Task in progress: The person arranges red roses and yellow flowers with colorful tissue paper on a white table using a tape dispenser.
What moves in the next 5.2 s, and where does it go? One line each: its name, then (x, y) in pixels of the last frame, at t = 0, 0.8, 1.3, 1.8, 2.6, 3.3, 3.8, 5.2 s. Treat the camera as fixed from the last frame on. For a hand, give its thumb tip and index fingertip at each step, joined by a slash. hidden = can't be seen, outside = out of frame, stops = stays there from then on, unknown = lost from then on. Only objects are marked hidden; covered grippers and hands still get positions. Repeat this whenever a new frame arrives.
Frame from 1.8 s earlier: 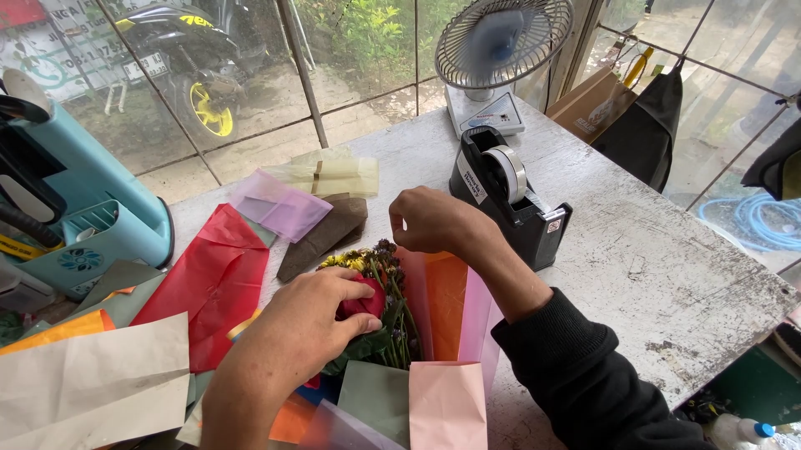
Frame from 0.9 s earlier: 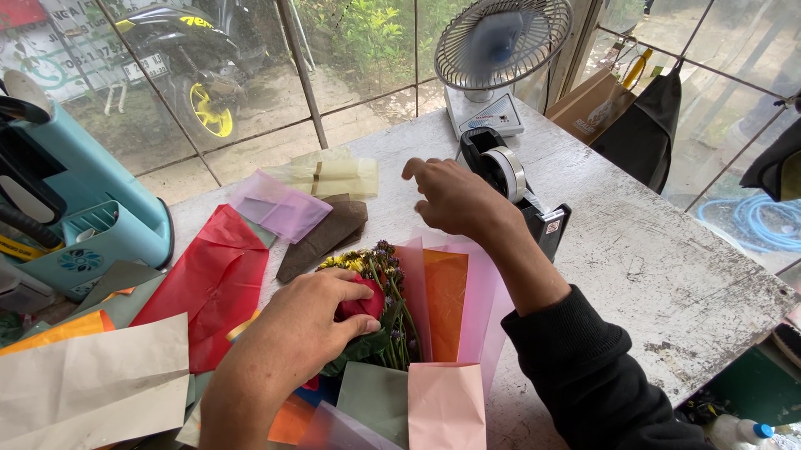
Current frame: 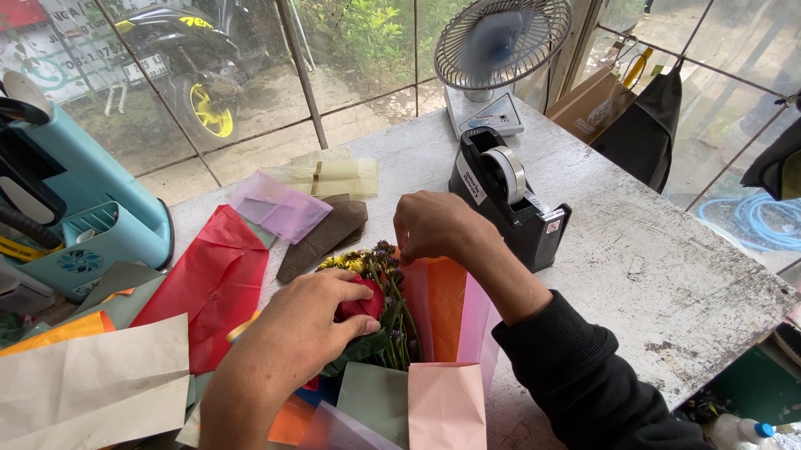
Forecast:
left hand: (378, 326)/(374, 309) (377, 326)/(372, 322) (377, 325)/(370, 320) (376, 327)/(375, 315) (374, 325)/(374, 315) (373, 326)/(376, 319) (373, 326)/(370, 326) (417, 315)/(366, 302)
right hand: (403, 268)/(405, 252) (398, 240)/(400, 237) (395, 233)/(395, 234) (396, 233)/(394, 237) (387, 271)/(380, 279) (393, 292)/(387, 292) (395, 295)/(390, 289) (398, 253)/(389, 257)

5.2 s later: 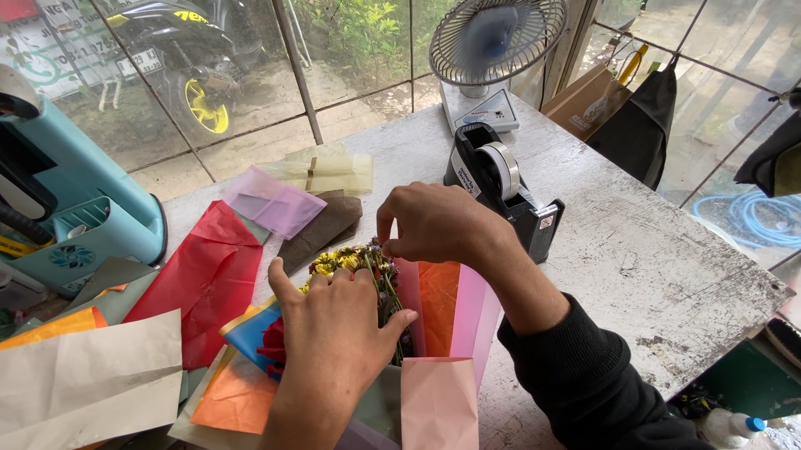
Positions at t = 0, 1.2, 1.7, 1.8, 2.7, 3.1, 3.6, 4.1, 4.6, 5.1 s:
left hand: (412, 311)/(361, 298) (376, 304)/(357, 298) stops
right hand: (393, 248)/(384, 253) (406, 243)/(414, 253) (405, 251)/(416, 251) (403, 256)/(414, 252) (392, 212)/(404, 213) (406, 178)/(447, 188) (491, 135)/(513, 161) (508, 142)/(520, 158) (494, 148)/(499, 148) (498, 140)/(501, 149)

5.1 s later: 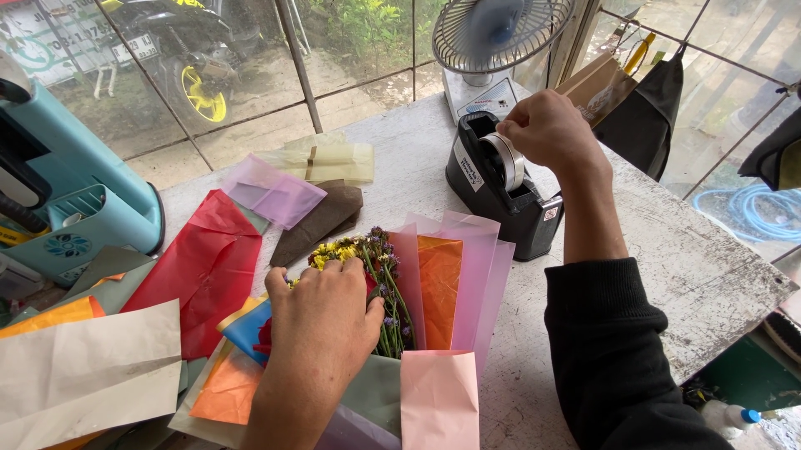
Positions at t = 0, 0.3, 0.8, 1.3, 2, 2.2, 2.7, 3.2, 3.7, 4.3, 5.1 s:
right hand: (501, 130)/(505, 139) (505, 128)/(499, 134) (468, 123)/(470, 121) (385, 222)/(381, 220) (405, 251)/(393, 251) (408, 251)/(398, 248) (402, 256)/(396, 251) (399, 255)/(400, 252) (383, 241)/(391, 237) (365, 225)/(386, 233) (378, 252)/(390, 246)

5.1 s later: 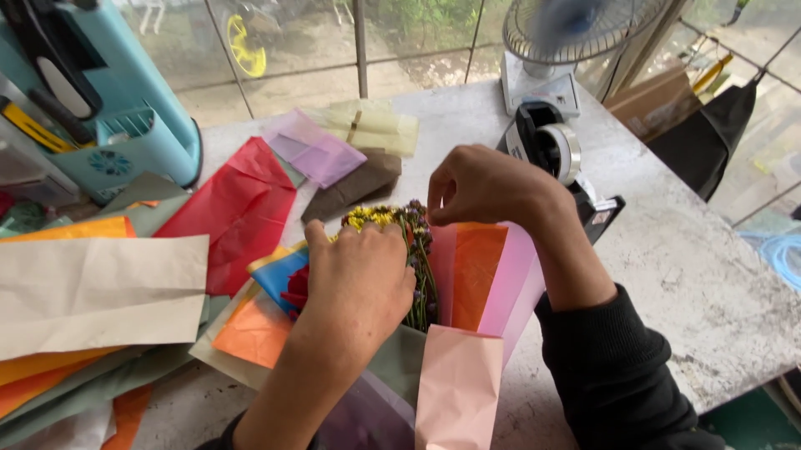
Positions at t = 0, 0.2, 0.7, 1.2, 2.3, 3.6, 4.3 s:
right hand: (420, 223)/(432, 220) (409, 223)/(427, 217) (408, 226)/(428, 215) (410, 230)/(429, 215) (441, 238)/(431, 238) (439, 257)/(414, 253) (440, 263)/(424, 254)

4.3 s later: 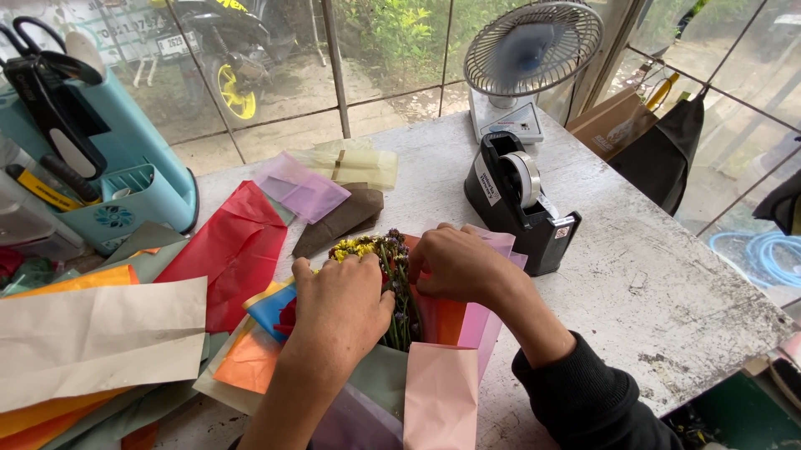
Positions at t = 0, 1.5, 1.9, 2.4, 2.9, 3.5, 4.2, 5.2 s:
left hand: (388, 295)/(369, 272) (384, 295)/(369, 272) (383, 294)/(365, 270) (392, 289)/(368, 271) (411, 273)/(369, 269) (405, 294)/(408, 282) (401, 290)/(404, 275) (401, 288)/(403, 278)
right hand: (420, 286)/(406, 278) (404, 275)/(412, 274) (401, 275)/(414, 273) (405, 290)/(414, 285) (413, 296)/(415, 289) (406, 288)/(417, 277) (415, 284)/(416, 272) (416, 287)/(404, 270)

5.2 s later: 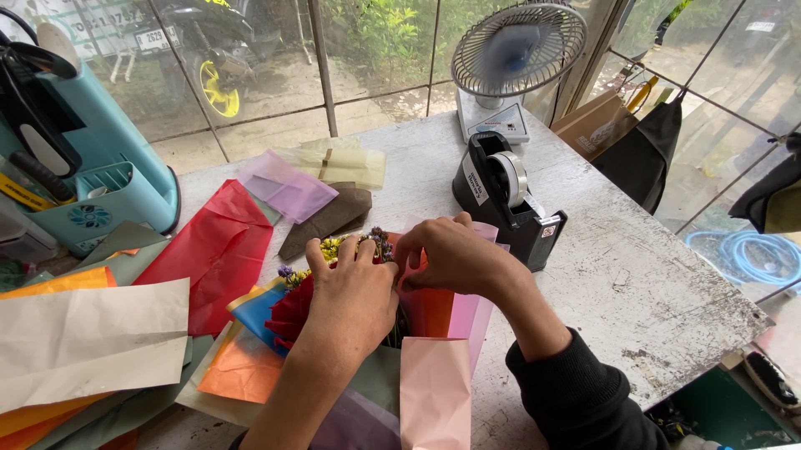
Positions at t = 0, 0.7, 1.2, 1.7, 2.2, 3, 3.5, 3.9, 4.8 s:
left hand: (389, 288)/(391, 278) (391, 287)/(392, 281) (388, 288)/(390, 285) (388, 289)/(391, 283) (379, 290)/(371, 233) (376, 290)/(364, 250) (377, 292)/(364, 246) (377, 291)/(362, 251) (373, 295)/(361, 271)
right hand: (404, 287)/(392, 270) (407, 288)/(393, 277) (405, 282)/(400, 279) (397, 278)/(415, 278) (419, 233)/(413, 219) (427, 205)/(414, 178) (377, 265)/(378, 256) (379, 264)/(383, 260) (374, 255)/(385, 262)

